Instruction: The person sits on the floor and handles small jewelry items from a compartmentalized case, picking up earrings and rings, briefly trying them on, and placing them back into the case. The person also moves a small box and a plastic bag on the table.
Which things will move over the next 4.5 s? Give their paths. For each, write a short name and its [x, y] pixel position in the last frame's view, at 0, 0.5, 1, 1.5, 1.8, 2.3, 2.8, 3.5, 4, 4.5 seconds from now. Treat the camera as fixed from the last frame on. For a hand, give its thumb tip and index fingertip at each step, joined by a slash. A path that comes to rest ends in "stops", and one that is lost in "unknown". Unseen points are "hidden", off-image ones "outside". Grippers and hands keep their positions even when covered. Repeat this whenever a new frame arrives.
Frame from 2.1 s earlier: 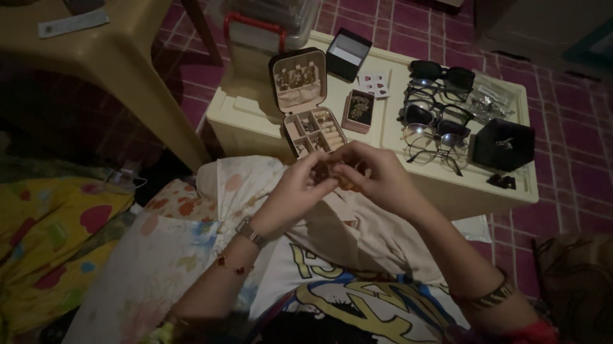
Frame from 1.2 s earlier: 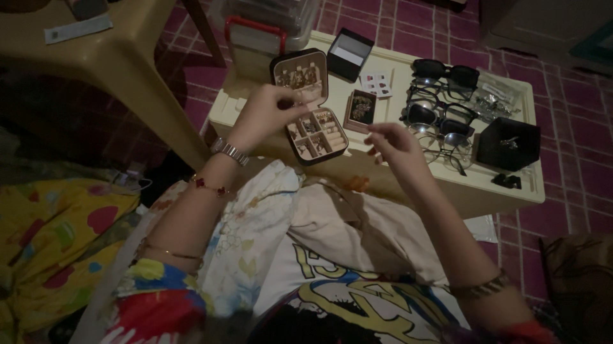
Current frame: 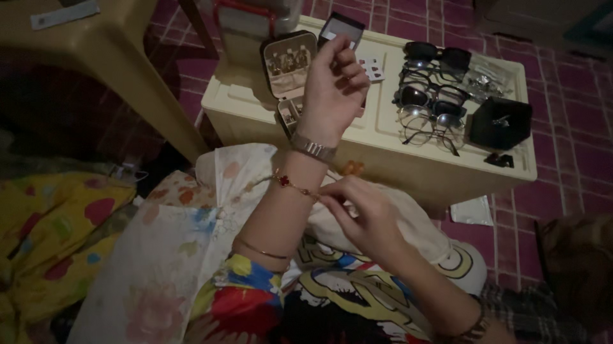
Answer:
gold bracelet with red clover charms: [290, 183] [326, 190] [345, 193] [339, 191] [338, 183] [316, 169] [303, 164] [307, 162] [317, 165] [315, 161]
silver metal wristwatch: [312, 148] [351, 163] [366, 167] [357, 166] [354, 156] [336, 138] [324, 132] [335, 132] [335, 132] [332, 128]
left hand: [340, 37]/[343, 46] [395, 83]/[395, 87] [428, 103]/[426, 105] [403, 101]/[402, 106] [394, 91]/[389, 97] [358, 66]/[359, 68] [332, 49]/[333, 56] [343, 58]/[341, 68] [338, 48]/[339, 67] [304, 49]/[327, 39]
right hand: [322, 203]/[325, 192] [374, 187]/[377, 174] [363, 203]/[357, 193] [363, 203]/[370, 195] [371, 196]/[374, 186] [344, 191]/[345, 176] [333, 182]/[338, 176] [336, 154]/[334, 146] [339, 173]/[338, 169] [346, 169]/[342, 158]

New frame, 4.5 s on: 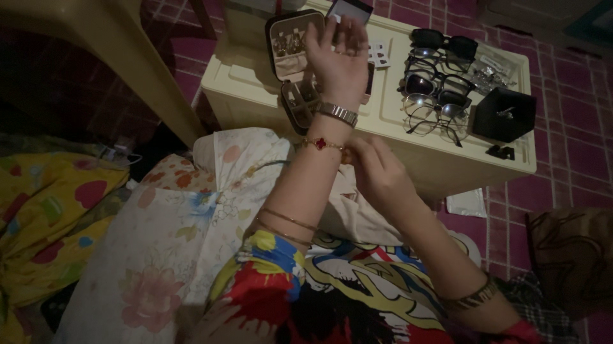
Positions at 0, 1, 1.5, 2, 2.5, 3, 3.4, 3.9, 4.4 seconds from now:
gold bracelet with red clover charms: [322, 144] [283, 151] [273, 153] [268, 149] [269, 143] [273, 137] [278, 131] [277, 132] [318, 124]
silver metal wristwatch: [336, 113] [293, 116] [277, 117] [271, 114] [272, 107] [273, 104] [277, 98] [280, 93] [278, 102]
left hand: [311, 27]/[335, 17] [252, 29]/[266, 9] [230, 34]/[242, 11] [222, 21]/outside [227, 8]/outside [227, 1]/outside outside outside outside
right hand: [353, 153]/[351, 142] [304, 159]/[304, 153] [288, 166]/[295, 162] [287, 153]/[282, 151] [287, 154]/[289, 148] [299, 139]/[298, 132] [303, 127]/[300, 129] [305, 131]/[304, 126] [330, 115]/[326, 114]

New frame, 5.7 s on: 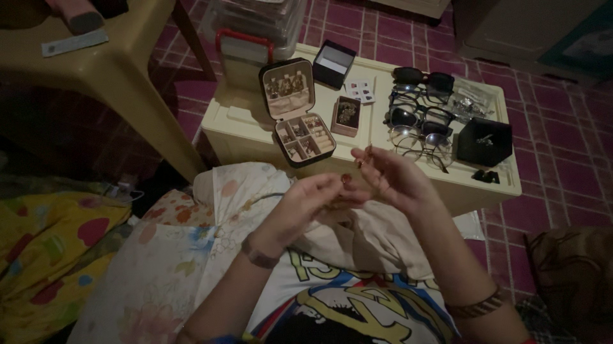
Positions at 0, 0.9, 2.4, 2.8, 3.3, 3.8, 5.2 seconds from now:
gold bracelet with red clover charms: [351, 176] [303, 191] [285, 100] [283, 117] [279, 107] stops
silver metal wristwatch: [259, 255] [209, 235] [203, 144] [210, 151] [200, 163] [199, 168] [192, 175]
left hand: [338, 182]/[358, 184] [301, 187]/[302, 181] [282, 102]/[282, 98] [282, 118]/[281, 115] [274, 105]/[273, 103] [272, 110]/[272, 109] [271, 109]/[273, 109]
right hand: [377, 151]/[366, 152] [315, 181]/[301, 187] [334, 154]/[320, 155] [317, 155]/[315, 148] [300, 150]/[296, 145] [299, 151]/[293, 147] [297, 147]/[296, 143]

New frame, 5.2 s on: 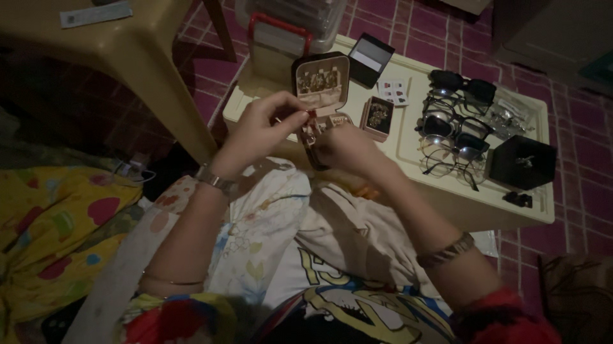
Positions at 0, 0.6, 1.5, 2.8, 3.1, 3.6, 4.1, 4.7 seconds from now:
gold bracelet with red clover charms: [311, 116] [324, 139] [326, 156] stops
silver metal wristwatch: [215, 180] [232, 183] [258, 204] [398, 146] [391, 146] [389, 151] [390, 158] [384, 186]
left hand: [306, 116]/[307, 115] [321, 133]/[321, 129] [328, 154]/[307, 144] [506, 83]/[504, 77] [485, 71]/[482, 65] [453, 57]/[453, 51] [471, 72]/[471, 60] [344, 72]/[385, 64]
right hand: [323, 154]/[322, 149] [327, 127]/[326, 118] [366, 163]/[367, 153] [410, 153]/[383, 148] [413, 163]/[401, 151] [400, 171]/[399, 160] [405, 174]/[408, 165] [425, 169]/[415, 166]

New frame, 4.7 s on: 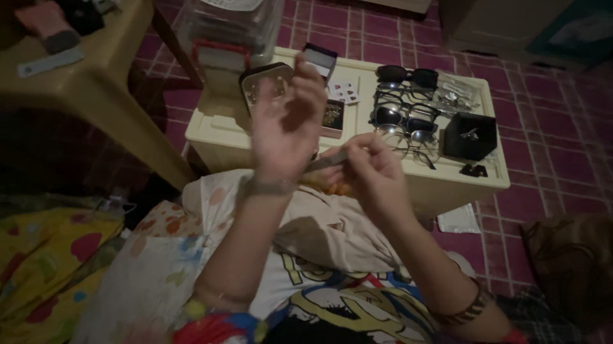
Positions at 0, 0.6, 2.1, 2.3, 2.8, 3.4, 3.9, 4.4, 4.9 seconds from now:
silver metal wristwatch: [316, 166] [343, 125] [332, 168] [340, 158] [357, 130] stops
left hand: [269, 74]/[298, 61] [349, 145]/[346, 118] [328, 187]/[334, 183] [336, 177]/[339, 173] [359, 149]/[353, 151] [356, 155]/[355, 154] [366, 165]/[369, 159] [354, 186]/[349, 177] [340, 207]/[342, 194]
right hand: [357, 148]/[349, 148] [372, 105]/[368, 101] [340, 161]/[334, 157] [343, 165]/[337, 167] [358, 135]/[366, 131] [357, 123]/[363, 113] [409, 166]/[393, 107] [430, 133]/[370, 119] [386, 187]/[356, 144]

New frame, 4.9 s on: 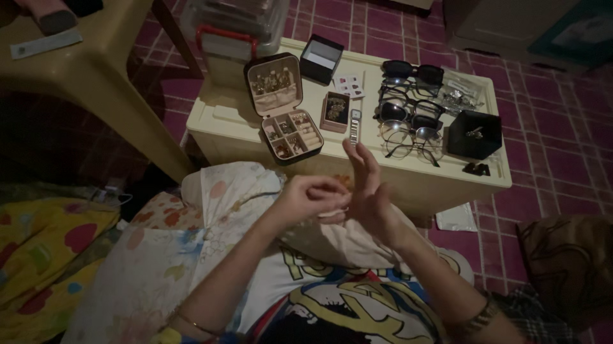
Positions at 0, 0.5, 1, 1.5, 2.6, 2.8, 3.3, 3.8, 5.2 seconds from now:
left hand: [339, 204]/[341, 191] [337, 195]/[342, 179] [352, 208]/[354, 193] [315, 172]/[321, 166] [298, 174]/[303, 168] [291, 162]/[293, 154] [304, 158]/[305, 158] [237, 109]/[298, 93] [338, 174]/[349, 168]
right hand: [389, 185]/[358, 142] [411, 139]/[352, 136] [428, 140]/[360, 134] [331, 206]/[309, 145] [353, 132]/[319, 120] [333, 139]/[312, 137] [316, 165]/[320, 157] [350, 134]/[330, 149] [344, 184]/[351, 159]

